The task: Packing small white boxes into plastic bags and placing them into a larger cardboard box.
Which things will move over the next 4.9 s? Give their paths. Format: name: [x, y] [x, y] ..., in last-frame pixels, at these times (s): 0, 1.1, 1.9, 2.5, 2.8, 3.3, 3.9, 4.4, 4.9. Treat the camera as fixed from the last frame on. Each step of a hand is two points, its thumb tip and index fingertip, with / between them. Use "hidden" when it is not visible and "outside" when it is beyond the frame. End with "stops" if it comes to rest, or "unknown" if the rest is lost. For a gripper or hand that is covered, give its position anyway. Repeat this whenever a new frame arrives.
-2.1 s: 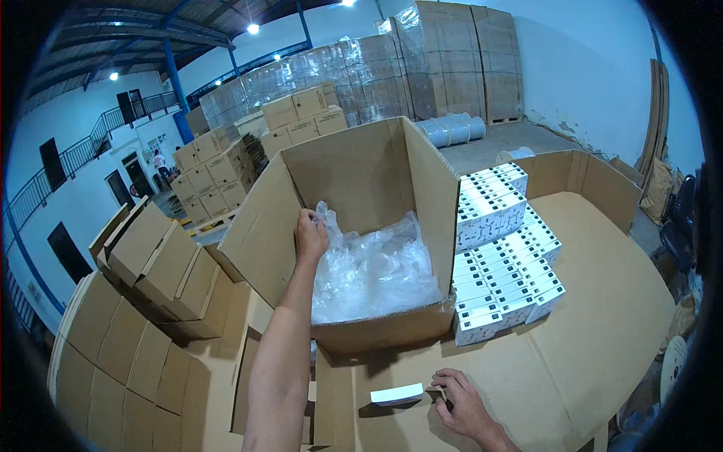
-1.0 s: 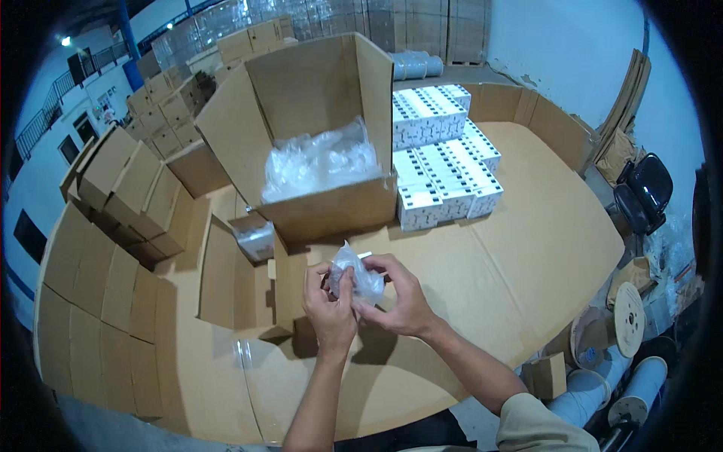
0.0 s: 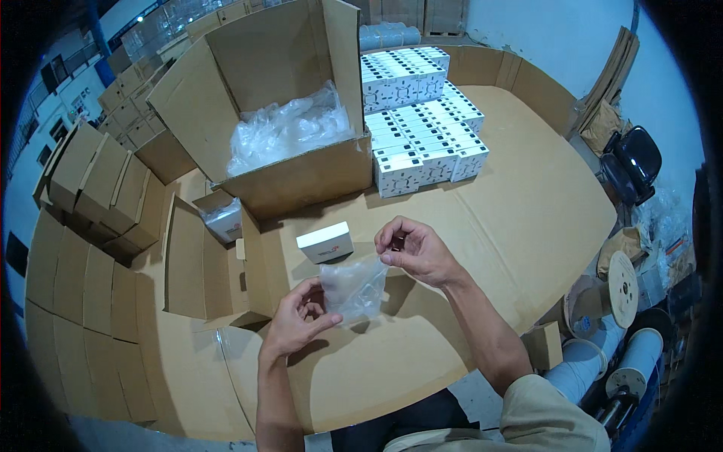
clear plastic bag: [354, 289] [332, 284] [322, 279] [349, 282] [339, 268] [348, 254] [318, 282] [342, 292] [342, 292]
left hand: [341, 315]/[334, 287] [299, 276]/[285, 282] [300, 275]/[310, 274] [332, 290]/[329, 276] [333, 289]/[325, 272] [337, 299]/[328, 277] [276, 270]/[295, 271] [298, 273]/[308, 277] [295, 269]/[305, 274]
right hand: [382, 261]/[385, 244] [358, 281]/[359, 273] [353, 287]/[356, 276] [373, 252]/[366, 248] [367, 251]/[364, 246] [376, 242]/[379, 247] [346, 279]/[352, 280] [357, 259]/[352, 261] [366, 252]/[365, 265]

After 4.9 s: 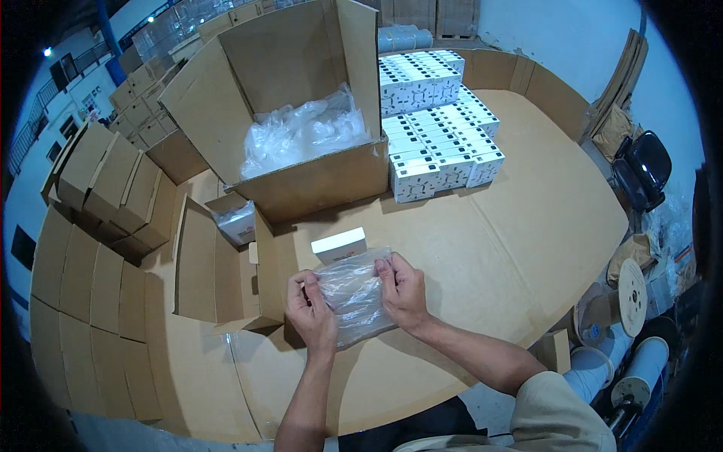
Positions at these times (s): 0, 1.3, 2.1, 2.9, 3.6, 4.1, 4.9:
clear plastic bag: [355, 298] [354, 298] [345, 300] [349, 286] [344, 282] [350, 285] [347, 288]
small white box: [340, 245] [340, 245] [340, 245] [340, 245] [344, 242] [365, 204] [346, 243]
left hand: [308, 274]/[318, 280] [356, 293]/[341, 283] [369, 311]/[353, 293] [357, 302]/[343, 286] [351, 296]/[331, 278] [356, 301]/[338, 281] [352, 296]/[333, 278]
right hand: [380, 258]/[378, 271] [378, 291]/[377, 282] [349, 301]/[344, 286] [367, 249]/[365, 246] [370, 247]/[357, 225] [390, 217]/[402, 199] [373, 238]/[380, 223]

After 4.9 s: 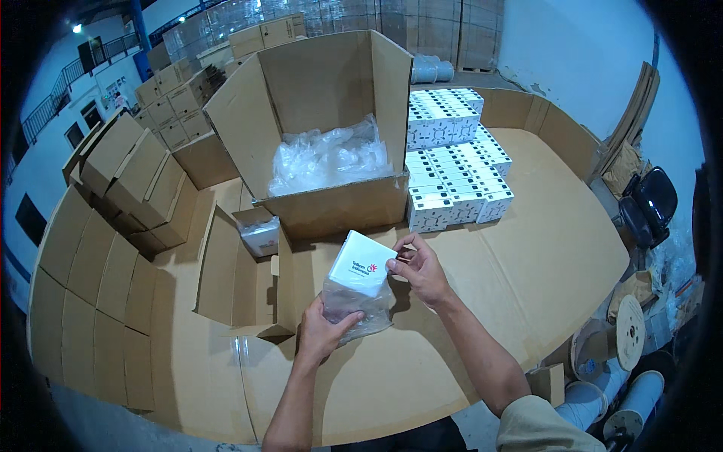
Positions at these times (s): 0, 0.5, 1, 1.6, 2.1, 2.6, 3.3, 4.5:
clear plastic bag: [358, 306] [358, 305] [360, 306] [361, 304] [352, 294] [354, 291] [357, 281] [357, 284]
small white box: [363, 264] [363, 262] [365, 276] [361, 287] [351, 282] [355, 289] [358, 282] [359, 288]
left hand: [363, 315]/[346, 296] [360, 314]/[343, 297] [363, 315]/[349, 294] [357, 305]/[348, 295] [337, 290]/[336, 284] [333, 283]/[338, 283] [326, 273]/[335, 267] [346, 284]/[347, 273]
right hand: [388, 262]/[395, 249] [389, 262]/[399, 250] [386, 265]/[394, 254] [382, 269]/[386, 262] [368, 281]/[364, 276] [370, 271]/[365, 265] [382, 260]/[374, 256] [375, 278]/[366, 270]

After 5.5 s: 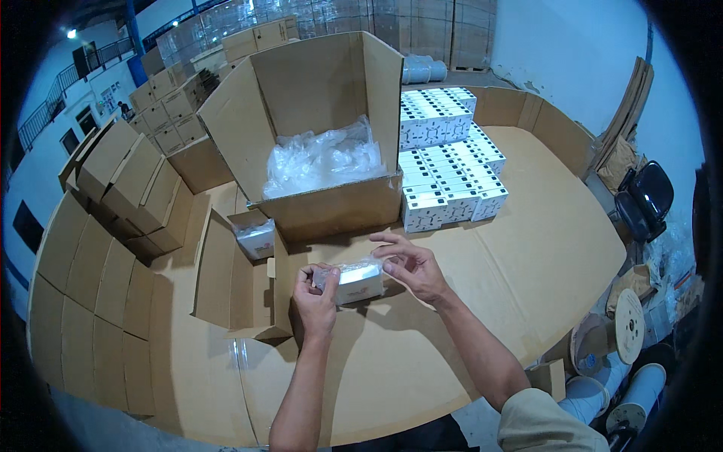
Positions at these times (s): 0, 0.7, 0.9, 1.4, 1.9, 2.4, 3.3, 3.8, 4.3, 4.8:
clear plastic bag: [355, 280] [353, 284] [352, 284] [358, 279] [354, 283] [352, 285] [283, 217] [252, 222] [245, 233] [246, 242]
small white box: [358, 282] [358, 285] [358, 284] [362, 279] [356, 283] [353, 285] [290, 218] [257, 223] [249, 234] [248, 243]
left hand: [335, 271]/[325, 271] [335, 271]/[325, 270] [336, 272]/[323, 269] [359, 291]/[361, 280] [355, 284]/[347, 272] [359, 287]/[348, 266] [341, 408]/[333, 391] stops
right hand: [385, 265]/[378, 247] [372, 283]/[364, 268] [371, 284]/[365, 268] [371, 283]/[365, 268] [372, 282]/[366, 267] [373, 283]/[361, 265] [321, 220]/[316, 206] [286, 223]/[280, 208] [276, 229]/[260, 218] [276, 234]/[259, 226]

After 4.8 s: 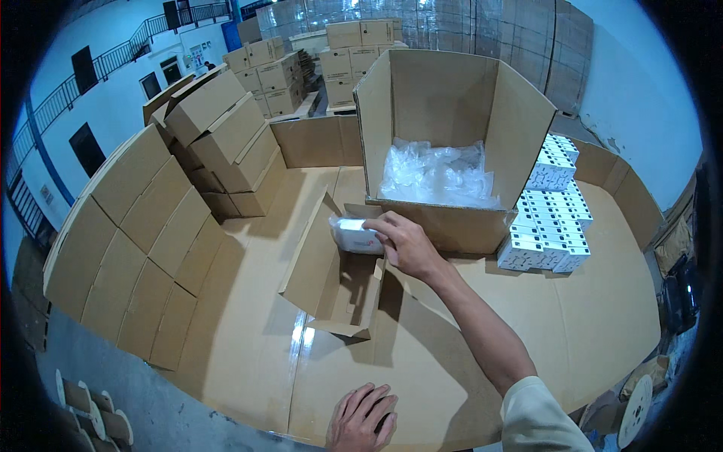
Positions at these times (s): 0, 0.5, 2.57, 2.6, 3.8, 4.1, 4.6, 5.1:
small white box: hidden hidden [569, 171] [569, 171] [564, 203] [548, 230] [464, 297] [456, 283]
left hand: [392, 415]/[393, 400] [392, 416]/[393, 401] [449, 308]/[451, 286] [451, 307]/[452, 286] [450, 315]/[452, 292] [447, 319]/[451, 296] [429, 292]/[431, 291] [433, 299]/[423, 267]
right hand: [384, 235]/[370, 223] [379, 238]/[371, 226] [558, 192]/[566, 166] [558, 191]/[566, 165] [567, 212]/[570, 198] [550, 241]/[554, 224] [473, 309]/[475, 292] [468, 304]/[473, 298]

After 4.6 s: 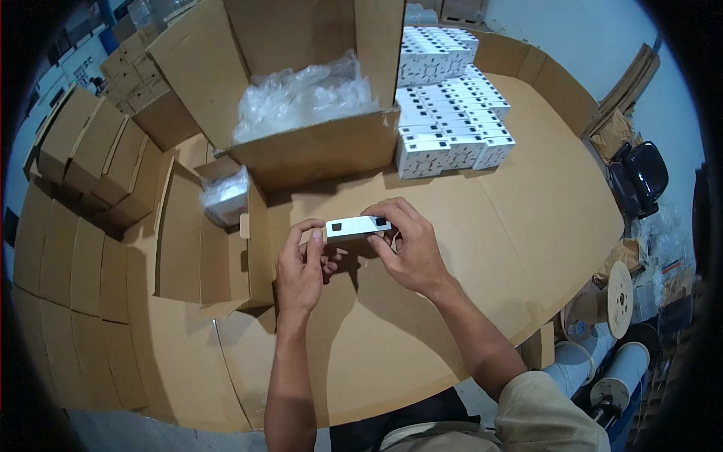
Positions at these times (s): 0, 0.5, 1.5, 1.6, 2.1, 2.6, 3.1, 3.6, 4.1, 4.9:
small white box: [357, 228] [342, 214] [347, 228] stops
clear plastic bag: hidden hidden hidden hidden hidden hidden [315, 58] [340, 158] [365, 265] [370, 291]
left hand: [319, 232]/[325, 229] [328, 238]/[305, 205] [298, 248]/[288, 207] [291, 229]/[286, 199] [286, 82]/[285, 78] [350, 112]/[335, 105] [317, 59]/[308, 58] [338, 188]/[321, 160] [366, 287]/[359, 261] [332, 262]/[327, 264]
right hand: [377, 237]/[371, 218] [372, 232]/[376, 223] [395, 235]/[390, 202] [395, 236]/[390, 205] [400, 242]/[393, 213] [396, 247]/[389, 218] [393, 242]/[387, 217] [407, 216]/[402, 200] [376, 266]/[368, 240] [383, 287]/[371, 258]

